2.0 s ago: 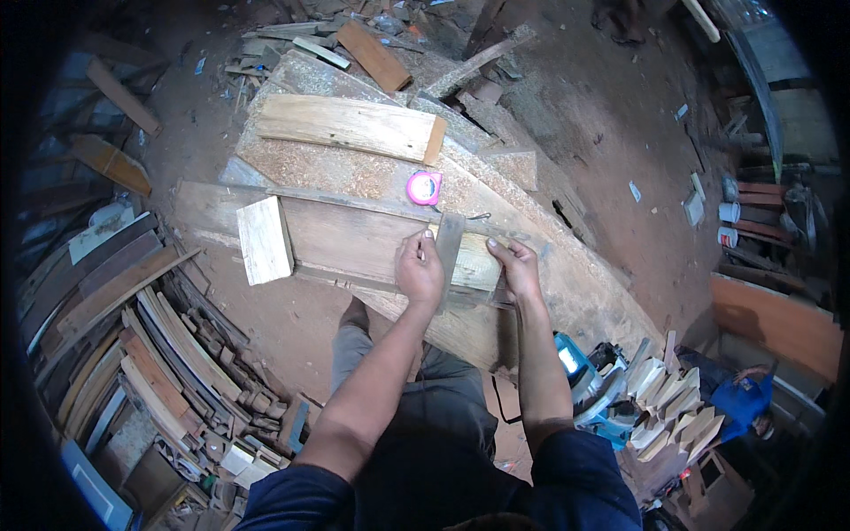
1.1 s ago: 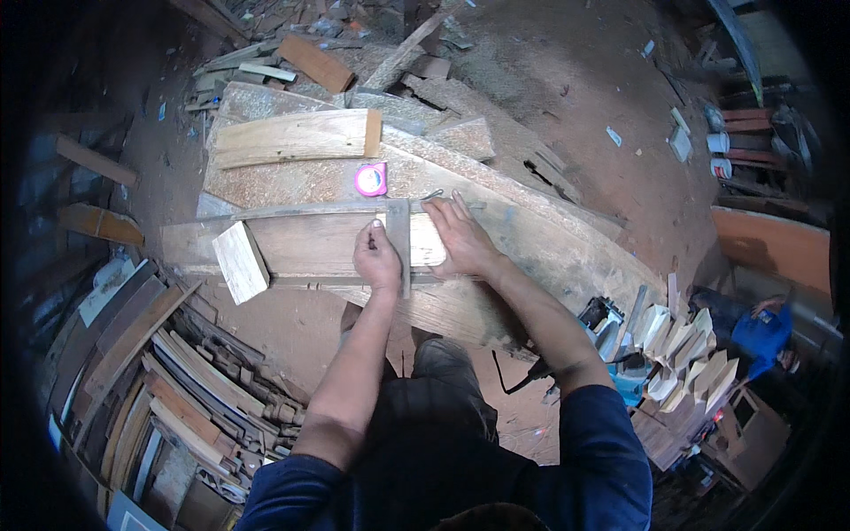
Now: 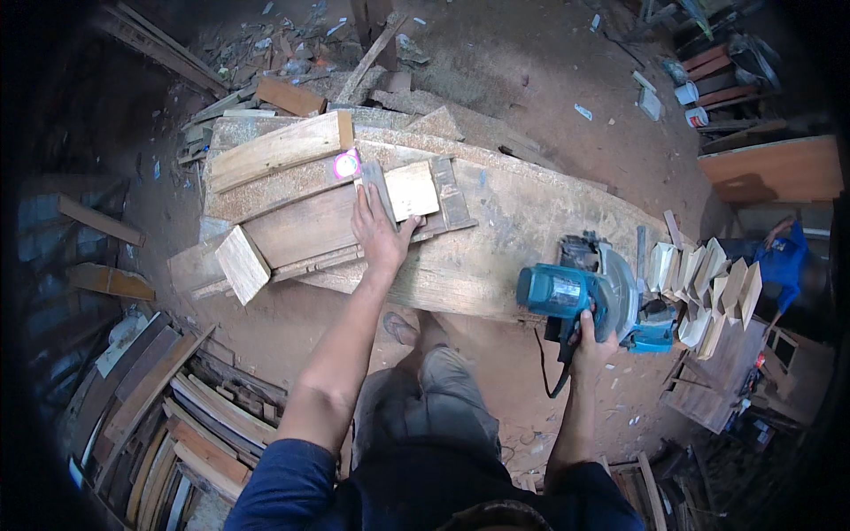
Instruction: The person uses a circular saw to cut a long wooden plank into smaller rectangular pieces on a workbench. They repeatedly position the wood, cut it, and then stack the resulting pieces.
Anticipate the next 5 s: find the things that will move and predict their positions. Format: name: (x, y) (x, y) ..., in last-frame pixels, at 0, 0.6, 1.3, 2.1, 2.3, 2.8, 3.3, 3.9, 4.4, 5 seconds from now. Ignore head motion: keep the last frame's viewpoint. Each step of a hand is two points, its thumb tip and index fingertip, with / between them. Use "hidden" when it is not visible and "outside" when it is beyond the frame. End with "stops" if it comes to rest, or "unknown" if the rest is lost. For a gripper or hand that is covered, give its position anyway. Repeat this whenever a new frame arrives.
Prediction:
teal circular saw: (582, 292) (480, 273) (453, 262) (446, 248) (444, 239) (440, 218) (434, 202) (491, 188) (592, 246) (594, 254)
pale bevelled wood block: (406, 191) (406, 194) (405, 182) (432, 204) (430, 197) (428, 182) (413, 190) (395, 200) (409, 200) (424, 199)
left hand: (413, 217)/(367, 188) (362, 184)/(355, 192) (364, 181)/(355, 191) (365, 184)/(358, 196) (365, 184)/(357, 196) (365, 185)/(359, 197) (374, 195)/(367, 199) (360, 190)/(352, 197) (392, 196)/(360, 203) (393, 196)/(370, 209)
right hand: (581, 312)/(587, 306) (506, 305)/(510, 294) (477, 295)/(479, 285) (473, 277)/(474, 268) (472, 268)/(473, 259) (468, 245)/(467, 231) (460, 231)/(457, 215) (510, 220)/(512, 201) (575, 268)/(598, 258) (441, 190)/(450, 178)

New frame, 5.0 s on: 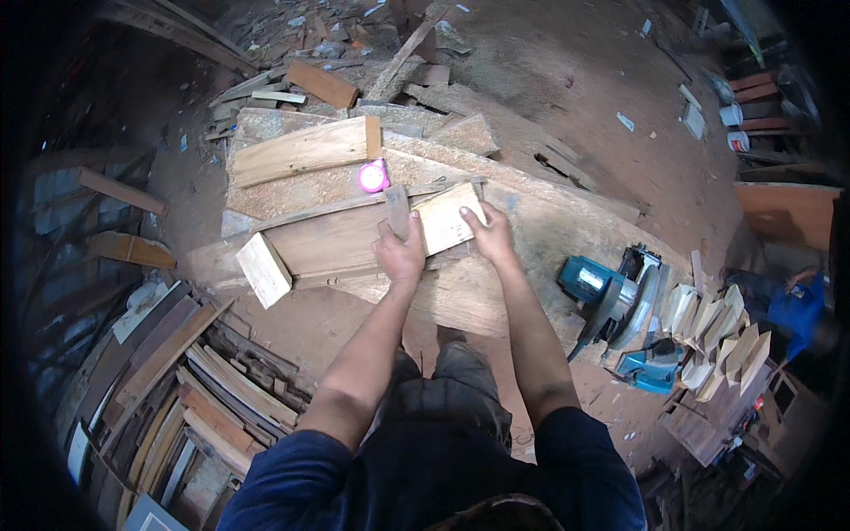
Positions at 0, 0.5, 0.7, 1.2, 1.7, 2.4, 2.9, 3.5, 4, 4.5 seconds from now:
pale bevelled wood block: (448, 218) (442, 191) (343, 166) (307, 182) stops
pale bevelled wood block: (264, 269) (264, 269) (264, 269) (291, 276) (320, 278) (329, 252) (374, 247) (371, 247) (370, 252) (341, 263)
wooden cutting jig with crossbar: (340, 242) (326, 254) (325, 251) (325, 251) (325, 251) (325, 251) (325, 251) (327, 249) (328, 246) (333, 251)
left hand: (416, 215)/(392, 223) (409, 249)/(391, 242) (301, 258)/(277, 256) (276, 279)/(280, 275) (294, 267)/(317, 267) (305, 268)/(303, 264) (348, 255)/(347, 250) (343, 249)/(347, 247) (336, 243)/(339, 243) (296, 267)/(301, 266)
right hand: (466, 211)/(478, 197) (479, 198)/(471, 195) (374, 175)/(383, 171) (337, 287)/(348, 267) (359, 275)/(348, 272) (416, 273)/(413, 265) (445, 244)/(455, 235) (395, 258)/(424, 237) (398, 257)/(421, 234) (410, 265)/(426, 246)

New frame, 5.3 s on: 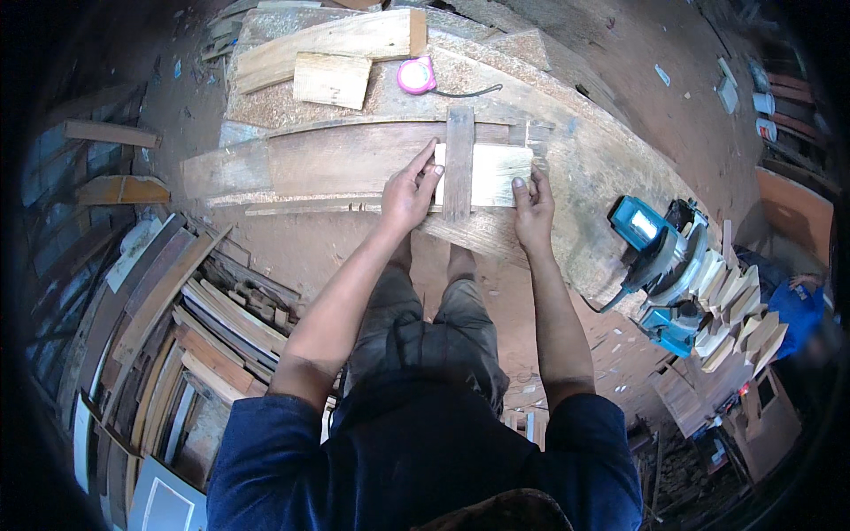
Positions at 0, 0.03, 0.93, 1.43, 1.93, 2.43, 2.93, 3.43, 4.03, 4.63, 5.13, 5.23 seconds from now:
teal circular saw: (660, 244) (660, 244) (660, 244) (660, 244) (660, 244) (660, 244) (665, 244) (614, 275) (553, 283) (519, 269) stops
pale bevelled wood block: (486, 175) (486, 174) (488, 174) (487, 174) (487, 173) (482, 173) (484, 171) (490, 169) (486, 166) (485, 150) stops
left hand: (438, 169)/(431, 143) (440, 171)/(432, 143) (438, 168)/(434, 141) (436, 169)/(434, 143) (438, 171)/(435, 138) (432, 175)/(433, 138) (434, 174)/(435, 138) (442, 171)/(444, 133) (439, 170)/(440, 134) (430, 164)/(432, 125) stops
right hand: (516, 181)/(526, 164) (517, 181)/(526, 164) (517, 181)/(520, 168) (516, 181)/(517, 170) (512, 188)/(521, 174) (525, 195)/(540, 180) (638, 248)/(652, 248) (617, 309)/(623, 307) (565, 324)/(573, 305) (524, 312)/(530, 299) stops

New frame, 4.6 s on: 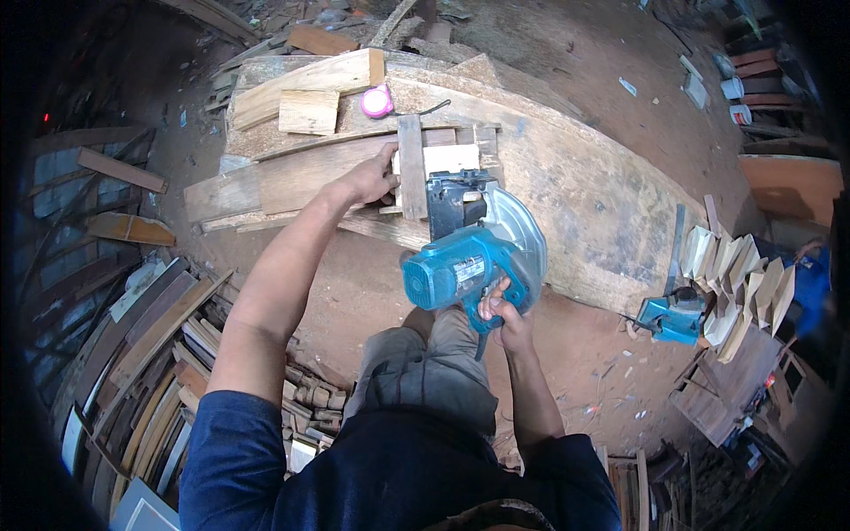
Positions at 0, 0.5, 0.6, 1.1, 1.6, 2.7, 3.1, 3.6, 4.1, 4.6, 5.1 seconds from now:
teal circular saw: (478, 252) (479, 250) (479, 248) (477, 237) (477, 226) (475, 199) (474, 190) (474, 174) (499, 127) (625, 216) (623, 217)
pale bevelled wood block: (445, 161) (446, 158) (446, 157) (440, 155) (398, 169) (396, 172) (396, 172) (396, 172) (430, 201) (362, 187) (320, 190)
left hand: (396, 177)/(397, 145) (398, 179)/(397, 146) (398, 179)/(398, 147) (395, 182)/(398, 149) (397, 183)/(397, 153) (397, 186)/(395, 158) (396, 187)/(395, 157) (402, 190)/(400, 156) (388, 188)/(392, 172) (336, 197)/(335, 169) (288, 204)/(292, 201)
right hand: (494, 302)/(499, 289) (493, 298)/(497, 286) (493, 296)/(498, 282) (493, 290)/(499, 269) (494, 277)/(499, 262) (496, 250)/(497, 237) (501, 238)/(499, 215) (496, 217)/(496, 197) (513, 163)/(511, 146) (605, 245)/(614, 237) (471, 187)/(487, 162)

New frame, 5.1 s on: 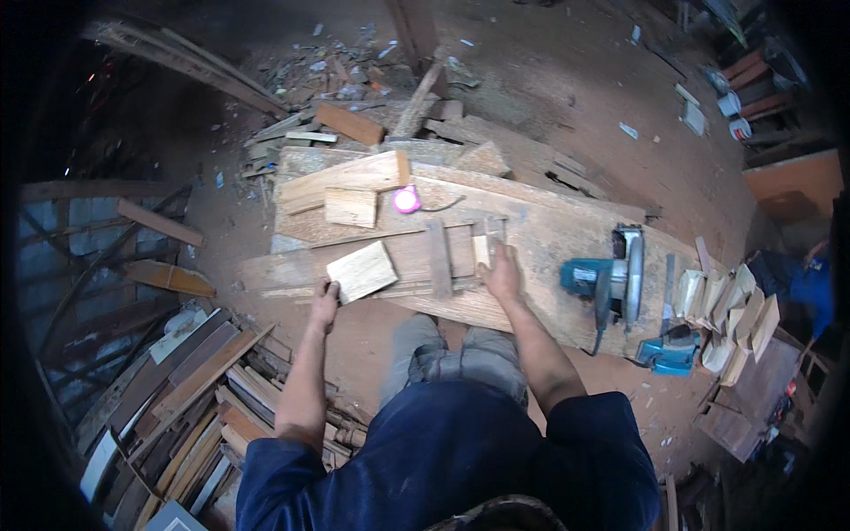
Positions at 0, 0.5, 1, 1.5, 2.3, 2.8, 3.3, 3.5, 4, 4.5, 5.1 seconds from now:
pale bevelled wood block: (351, 207) (351, 207) (351, 207) (348, 204) (365, 243) (416, 275) (522, 311) (552, 321) (559, 316) (742, 313) (763, 330)
pale bevelled wood block: (361, 271) (363, 262) (387, 238) (418, 239) (380, 219) (432, 274) (537, 314) (563, 322) (568, 317) (741, 311) (771, 334)
small wood offcut: (482, 252) (541, 216) hidden hidden hidden hidden hidden hidden hidden hidden hidden
left hand: (336, 283)/(339, 280) (348, 266)/(361, 264) (380, 236)/(395, 236) (353, 207)/(353, 201) (340, 196)/(355, 204) (415, 268)/(410, 237) (548, 303)/(557, 309) (586, 316)/(585, 321) (588, 316)/(588, 310) (607, 323)/(597, 282) (554, 275)/(544, 267)
right hand: (484, 267)/(495, 245) (534, 221)/(557, 222) (363, 277)/(403, 216) (396, 267)/(441, 226) (357, 256)/(393, 203) (421, 300)/(445, 261) (511, 378)/(577, 286) (542, 384)/(596, 292) (597, 371)/(626, 300) (746, 339)/(751, 330) (727, 349)/(739, 352)

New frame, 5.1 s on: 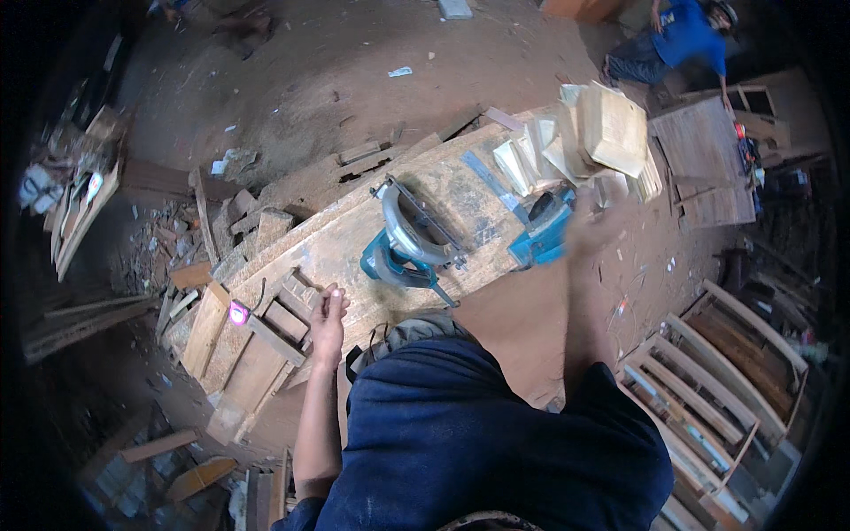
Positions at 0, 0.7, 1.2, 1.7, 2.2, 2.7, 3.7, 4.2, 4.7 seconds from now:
teal circular saw: (406, 239) (418, 236) (419, 241) (371, 265) (367, 269) (432, 343) (646, 259) (638, 129) (630, 127)
blue electric planer: (542, 232) (551, 226) (552, 232) (495, 217) stops
left hand: (334, 292)/(336, 286) (400, 226)/(370, 217) (413, 238)/(383, 222) (345, 278)/(329, 260) (344, 280)/(333, 262) (420, 349)/(416, 331) (557, 283)/(551, 272) (421, 366)/(412, 362) (456, 396)/(452, 390)
right hand: (581, 192)/(603, 182) (560, 225)/(591, 217) (563, 227)/(568, 227) (495, 238)/(506, 230) (431, 299)/(403, 308) (434, 394)/(433, 397) (676, 280)/(676, 281) (671, 143)/(670, 134) (664, 141)/(667, 127)

